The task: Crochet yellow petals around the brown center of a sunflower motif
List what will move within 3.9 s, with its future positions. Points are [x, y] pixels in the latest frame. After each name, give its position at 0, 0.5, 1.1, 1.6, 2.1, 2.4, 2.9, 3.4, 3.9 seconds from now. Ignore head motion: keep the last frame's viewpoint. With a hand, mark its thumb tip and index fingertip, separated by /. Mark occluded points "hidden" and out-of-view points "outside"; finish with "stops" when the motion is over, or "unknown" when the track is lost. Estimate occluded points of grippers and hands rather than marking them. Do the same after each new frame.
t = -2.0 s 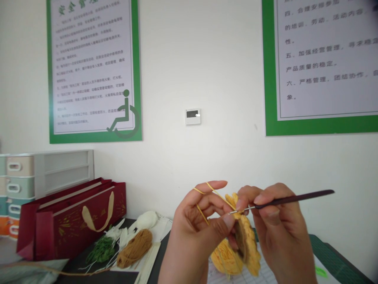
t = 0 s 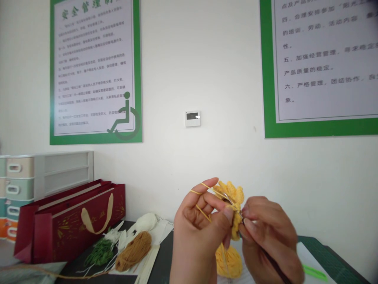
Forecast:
dark-handled crochet hook: [255, 239] [270, 198] [292, 239] [282, 211] [295, 241] [290, 210] [275, 214] [288, 222] [287, 201]
yellow and brown crocheted sunflower: [233, 210] [236, 225] [252, 234] [244, 228] [252, 238] [245, 239] [242, 228] [252, 233] [250, 244]
left hand: [237, 204]/[219, 181] [236, 203]/[225, 188] [252, 224]/[243, 192] [246, 216]/[239, 201] [252, 227]/[245, 197] [246, 228]/[245, 217] [238, 211]/[218, 177] [253, 224]/[236, 185] [248, 215]/[234, 192]
right hand: [241, 221]/[241, 231] [261, 193]/[256, 210] [266, 228]/[270, 228] [263, 205]/[261, 213] [266, 230]/[272, 232] [293, 203]/[285, 219] [250, 211]/[251, 211] [257, 210]/[257, 214] [275, 206]/[269, 205]

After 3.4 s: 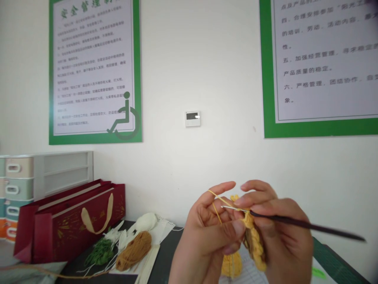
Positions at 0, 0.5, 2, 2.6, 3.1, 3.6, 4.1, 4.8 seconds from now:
dark-handled crochet hook: [287, 221] [286, 201] [280, 244] [285, 245] [279, 246] [284, 239] [272, 230] [270, 199]
yellow and brown crocheted sunflower: [251, 233] [249, 243] [240, 231] [229, 235] [238, 232] [232, 230] [229, 225] [234, 238]
left hand: [253, 223]/[235, 185] [248, 215]/[233, 192] [236, 210]/[224, 194] [220, 206]/[223, 194] [230, 214]/[225, 195] [231, 212]/[218, 194] [231, 211]/[217, 184] [236, 211]/[226, 198]
right hand: [257, 210]/[257, 213] [274, 205]/[268, 205] [254, 224]/[246, 219] [249, 226]/[242, 229] [250, 226]/[243, 229] [243, 223]/[244, 220] [245, 217]/[249, 222] [263, 195]/[256, 212]

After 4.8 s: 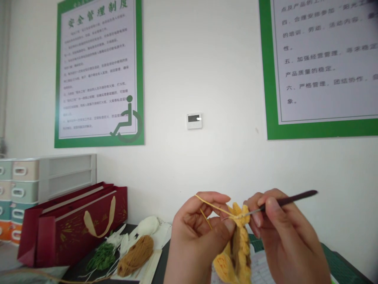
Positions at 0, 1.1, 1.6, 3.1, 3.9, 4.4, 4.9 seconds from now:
dark-handled crochet hook: [276, 204] [278, 250] [271, 202] [272, 211] [282, 251] [273, 204] [295, 208]
yellow and brown crocheted sunflower: [240, 245] [253, 245] [249, 247] [239, 240] [249, 257] [247, 248] [248, 249]
left hand: [241, 216]/[230, 202] [257, 231]/[242, 192] [249, 223]/[241, 208] [242, 214]/[234, 197] [247, 221]/[240, 194] [242, 214]/[234, 199] [238, 212]/[235, 202]
right hand: [268, 200]/[262, 217] [261, 235]/[258, 241] [268, 202]/[262, 214] [250, 207]/[248, 211] [251, 228]/[261, 231] [268, 207]/[262, 209] [279, 214]/[271, 213]

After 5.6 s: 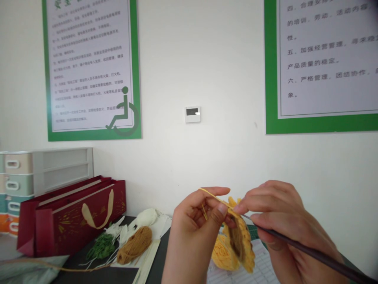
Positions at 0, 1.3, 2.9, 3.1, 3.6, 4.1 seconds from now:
dark-handled crochet hook: [298, 246] [254, 238] [279, 250] [308, 237] [271, 197] [281, 200]
yellow and brown crocheted sunflower: [239, 235] [233, 225] [256, 246] [256, 249] [243, 251] [253, 254]
left hand: [232, 202]/[230, 192] [237, 204]/[220, 180] [259, 232]/[248, 189] [253, 247]/[254, 201] [239, 242]/[243, 221] [264, 237]/[255, 207]
right hand: [261, 224]/[253, 231] [242, 213]/[237, 224] [260, 227]/[260, 239] [276, 224]/[275, 229] [275, 190]/[266, 208] [280, 197]/[270, 207]

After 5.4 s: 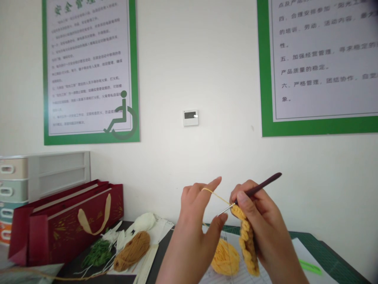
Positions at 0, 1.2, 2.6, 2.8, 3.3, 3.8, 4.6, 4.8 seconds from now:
dark-handled crochet hook: [249, 193] [252, 195] [287, 254] [295, 246] [278, 245] [275, 242] [263, 236] [306, 223]
yellow and brown crocheted sunflower: [246, 238] [243, 239] [242, 236] [246, 242] [250, 244] [243, 237] [237, 233] [233, 233]
left hand: [218, 212]/[223, 182] [234, 210]/[214, 177] [234, 211]/[215, 181] [241, 216]/[216, 180] [246, 225]/[223, 184] [255, 216]/[212, 179] [238, 203]/[198, 175] [235, 201]/[197, 173]
right hand: [240, 190]/[238, 203] [243, 196]/[237, 200] [254, 234]/[247, 232] [261, 229]/[255, 228] [259, 233]/[253, 229] [256, 225]/[250, 224] [254, 219]/[252, 219] [271, 213]/[267, 210]

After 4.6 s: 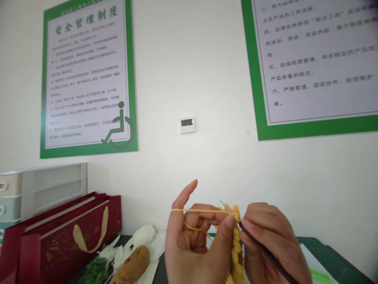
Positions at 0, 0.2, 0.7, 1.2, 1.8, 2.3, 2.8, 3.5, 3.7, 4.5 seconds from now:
dark-handled crochet hook: [260, 246] [299, 231] [264, 210] [295, 226] [260, 208] [255, 204] [300, 220] [291, 250] [284, 256] [286, 221]
yellow and brown crocheted sunflower: [234, 245] [231, 245] [240, 250] [242, 263] [244, 253] [242, 255] [244, 256] [244, 254] [244, 254] [250, 254]
left hand: [234, 212]/[195, 185] [231, 210]/[194, 182] [237, 215]/[205, 179] [236, 231]/[229, 193] [239, 217]/[204, 181] [236, 217]/[210, 183] [237, 220]/[215, 185] [238, 221]/[216, 185] [240, 222]/[215, 185] [237, 219]/[211, 187]
right hand: [251, 228]/[248, 229] [267, 221]/[262, 219] [249, 210]/[249, 215] [276, 221]/[275, 226] [246, 204]/[247, 213] [256, 202]/[250, 206] [277, 219]/[271, 218] [271, 238]/[271, 234] [261, 245]/[266, 239] [274, 222]/[272, 222]

